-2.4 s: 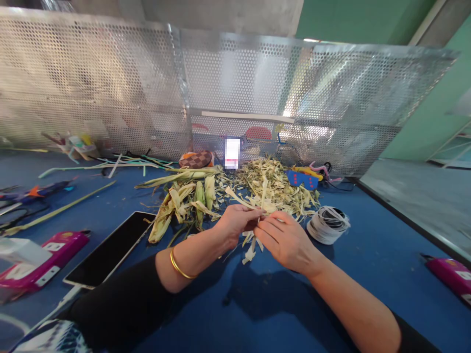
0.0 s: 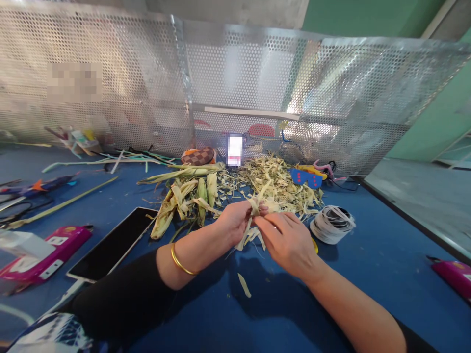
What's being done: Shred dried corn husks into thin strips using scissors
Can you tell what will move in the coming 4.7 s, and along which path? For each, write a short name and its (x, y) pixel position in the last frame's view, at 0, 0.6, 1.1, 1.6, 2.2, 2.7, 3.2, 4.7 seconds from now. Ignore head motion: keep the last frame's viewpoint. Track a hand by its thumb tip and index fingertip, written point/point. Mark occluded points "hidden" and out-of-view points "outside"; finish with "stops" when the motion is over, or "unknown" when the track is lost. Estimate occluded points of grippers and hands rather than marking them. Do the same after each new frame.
pale dried corn husk piece: (255, 207) (271, 210) (275, 205) (274, 213) (274, 211) stops
left hand: (261, 205)/(264, 204) (275, 206)/(272, 214) (276, 215)/(273, 215) (270, 215)/(269, 214) (283, 226)/(278, 227) (274, 217)/(268, 216) (276, 218)/(273, 218) (277, 219)/(275, 219)
right hand: (261, 228)/(252, 224) (274, 211)/(276, 220) (275, 208)/(278, 219) (277, 211)/(269, 214) (276, 209)/(284, 222) (280, 216)/(270, 216) (279, 208)/(280, 221) (273, 213)/(283, 226)

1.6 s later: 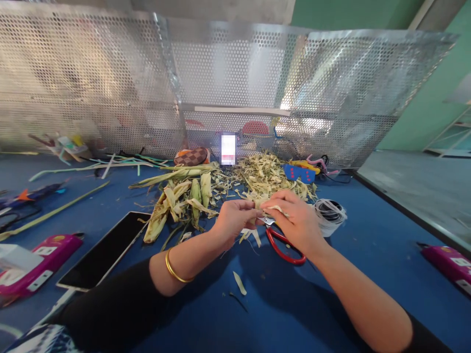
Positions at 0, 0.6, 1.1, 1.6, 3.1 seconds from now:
left hand: (263, 212)/(262, 212) (276, 222)/(271, 224) (266, 214)/(261, 213) (269, 215)/(266, 215) (270, 216)/(268, 216)
right hand: (269, 208)/(261, 211) (269, 206)/(277, 218) (272, 212)/(263, 213) (271, 205)/(273, 218) (266, 210)/(276, 223)

